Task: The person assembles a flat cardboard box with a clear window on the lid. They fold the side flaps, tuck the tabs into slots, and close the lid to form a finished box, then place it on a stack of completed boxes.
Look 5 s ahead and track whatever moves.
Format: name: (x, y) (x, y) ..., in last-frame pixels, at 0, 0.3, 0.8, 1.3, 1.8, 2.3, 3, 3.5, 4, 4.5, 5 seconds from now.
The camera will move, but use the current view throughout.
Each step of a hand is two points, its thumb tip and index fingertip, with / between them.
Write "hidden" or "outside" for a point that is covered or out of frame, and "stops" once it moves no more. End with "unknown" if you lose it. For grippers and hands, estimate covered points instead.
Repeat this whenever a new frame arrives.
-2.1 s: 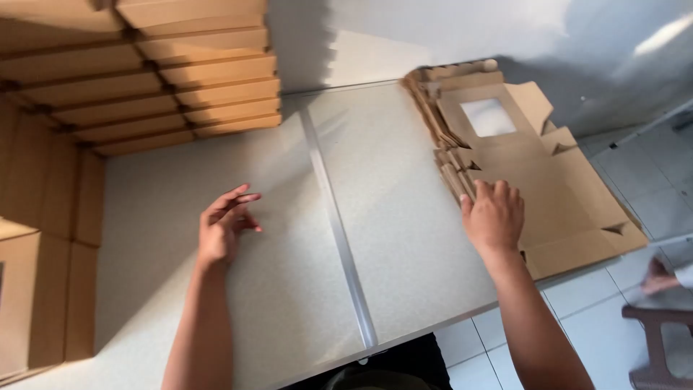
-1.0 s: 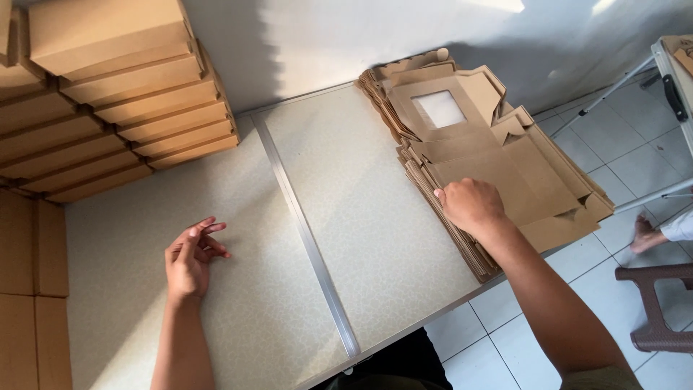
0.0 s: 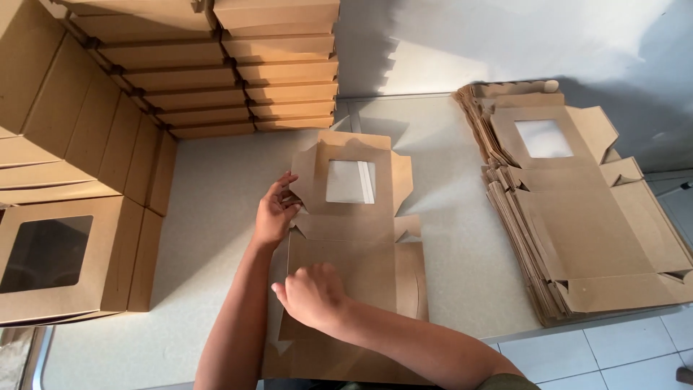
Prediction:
flat brown cardboard box with clear window: (349, 241) (349, 240) (344, 236) (341, 237) (341, 235) (342, 233) (344, 233) (345, 230) (346, 224) (347, 221) (349, 214)
left hand: (296, 206)/(297, 178) (287, 214)/(296, 184) (337, 215)/(313, 189) (342, 221)/(313, 190) (326, 172)/(306, 138) (323, 166)/(316, 150) (323, 166)/(318, 153) (324, 162)/(320, 148) (326, 158)/(318, 144) (326, 156)/(323, 153) (362, 163)/(326, 144)
right hand: (276, 286)/(307, 300) (326, 241)/(336, 235) (348, 222)/(350, 201) (341, 170)/(339, 153) (337, 157)/(337, 148) (328, 146)/(324, 146) (358, 143)/(358, 143) (375, 159)/(380, 138) (371, 164)/(373, 146) (360, 173)/(360, 163) (365, 167)/(364, 161)

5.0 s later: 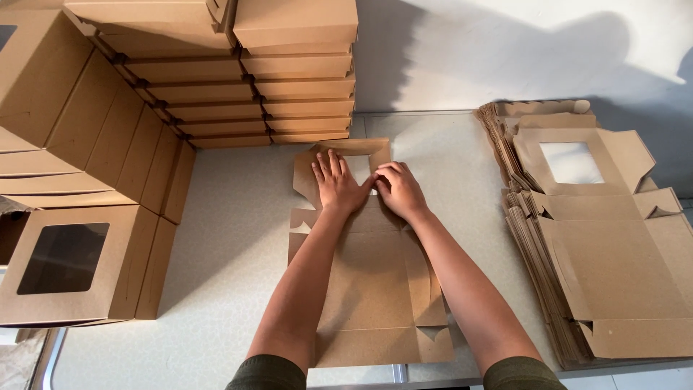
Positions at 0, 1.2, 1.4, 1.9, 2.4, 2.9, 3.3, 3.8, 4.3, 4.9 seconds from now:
left hand: (375, 179)/(339, 158) (378, 179)/(339, 155) (378, 179)/(340, 155) (378, 180)/(339, 156) (377, 180)/(339, 156) (377, 181)/(340, 157) (376, 182)/(353, 168) (388, 193)/(353, 172) (391, 215)/(352, 172) (389, 217)/(356, 176)
right hand: (378, 182)/(377, 176) (402, 198)/(400, 200) (400, 199)/(398, 200) (393, 172)/(390, 176) (390, 147)/(388, 149) (409, 172)/(408, 164) (408, 222)/(413, 191) (400, 226)/(403, 226) (401, 223)/(401, 222) (401, 210)/(401, 209)

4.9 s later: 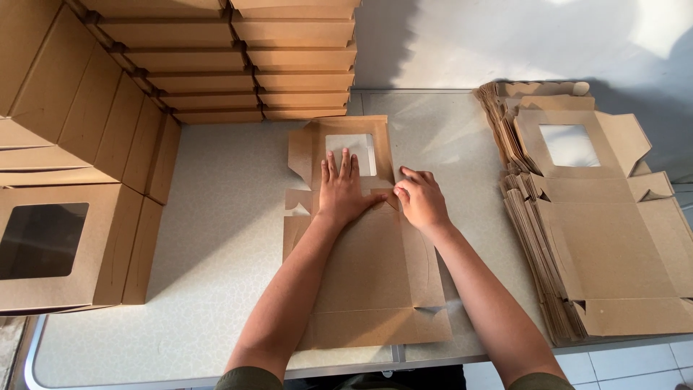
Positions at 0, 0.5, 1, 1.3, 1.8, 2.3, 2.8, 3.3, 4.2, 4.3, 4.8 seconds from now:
left hand: (388, 200)/(354, 157) (388, 200)/(354, 158) (390, 199)/(354, 157) (389, 198)/(355, 159) (388, 196)/(376, 173) (389, 224)/(377, 172) (391, 222)/(376, 171) (392, 221)/(376, 171) (391, 220)/(378, 169) (391, 221)/(373, 172) (398, 250)/(394, 199)
right hand: (398, 192)/(398, 192) (404, 192)/(405, 190) (410, 192)/(410, 192) (430, 222)/(421, 205) (410, 253)/(400, 239) (401, 227)/(408, 228) (397, 219)/(411, 224) (400, 255)/(410, 258) (424, 301)/(429, 296) (426, 318)/(424, 308) (399, 330)/(405, 327)

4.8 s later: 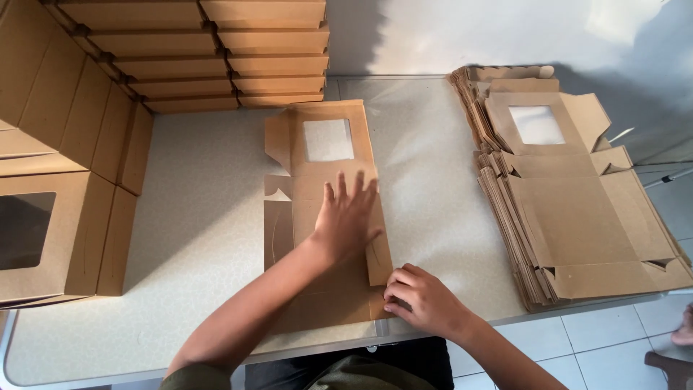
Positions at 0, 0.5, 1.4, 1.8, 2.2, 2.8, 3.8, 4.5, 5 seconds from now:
left hand: (381, 232)/(374, 181) (382, 316)/(387, 242) (383, 317)/(387, 240) (382, 318)/(387, 240) (383, 305)/(385, 240) (295, 187)/(272, 155) (299, 185)/(303, 156) (297, 145)/(293, 146) (292, 118)/(283, 115)
right hand: (384, 306)/(389, 302) (397, 288)/(403, 290) (396, 298)/(404, 297) (397, 316)/(406, 307) (372, 264)/(382, 259) (389, 143)/(389, 146) (326, 140)/(337, 128) (319, 150)/(316, 137) (320, 149)/(315, 139)

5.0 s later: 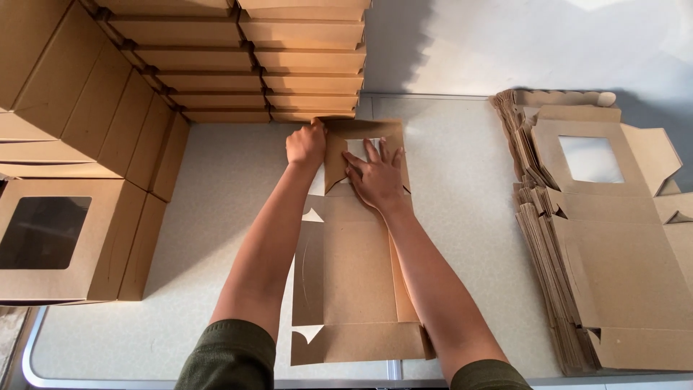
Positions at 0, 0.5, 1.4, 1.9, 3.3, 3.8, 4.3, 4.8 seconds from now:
left hand: (324, 132)/(315, 129) (323, 138)/(321, 139) (326, 190)/(323, 189) (324, 194)/(322, 213) (318, 216)/(322, 206) (291, 223)/(292, 225) (320, 242)/(324, 240) (323, 226)/(321, 227)
right hand: (348, 169)/(344, 157) (348, 169)/(344, 157) (348, 171)/(347, 157) (352, 174)/(346, 165) (339, 201)/(344, 169) (339, 202)/(344, 169) (354, 183)/(356, 168) (346, 242)/(333, 193)

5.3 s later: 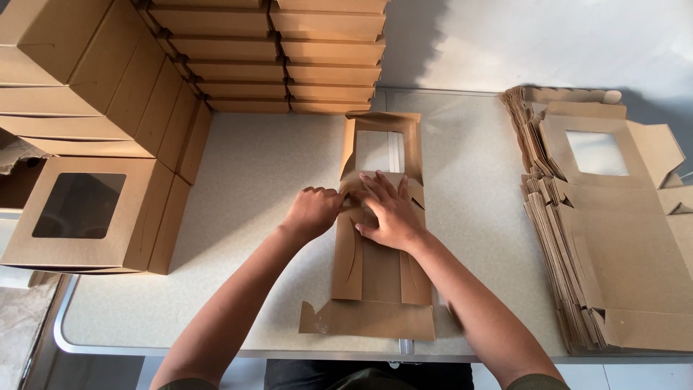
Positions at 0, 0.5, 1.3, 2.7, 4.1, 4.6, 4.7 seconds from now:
left hand: (337, 208)/(335, 209) (342, 225)/(332, 227) (332, 293)/(328, 295) (341, 315)/(349, 314) (334, 341)/(341, 315) (419, 277)/(390, 269) (430, 282)/(403, 276)
right hand: (357, 227)/(354, 193) (358, 231)/(351, 203) (359, 231)/(350, 203) (359, 307)/(372, 295) (364, 289)/(368, 286) (441, 361)/(467, 331) (426, 355)/(457, 333)

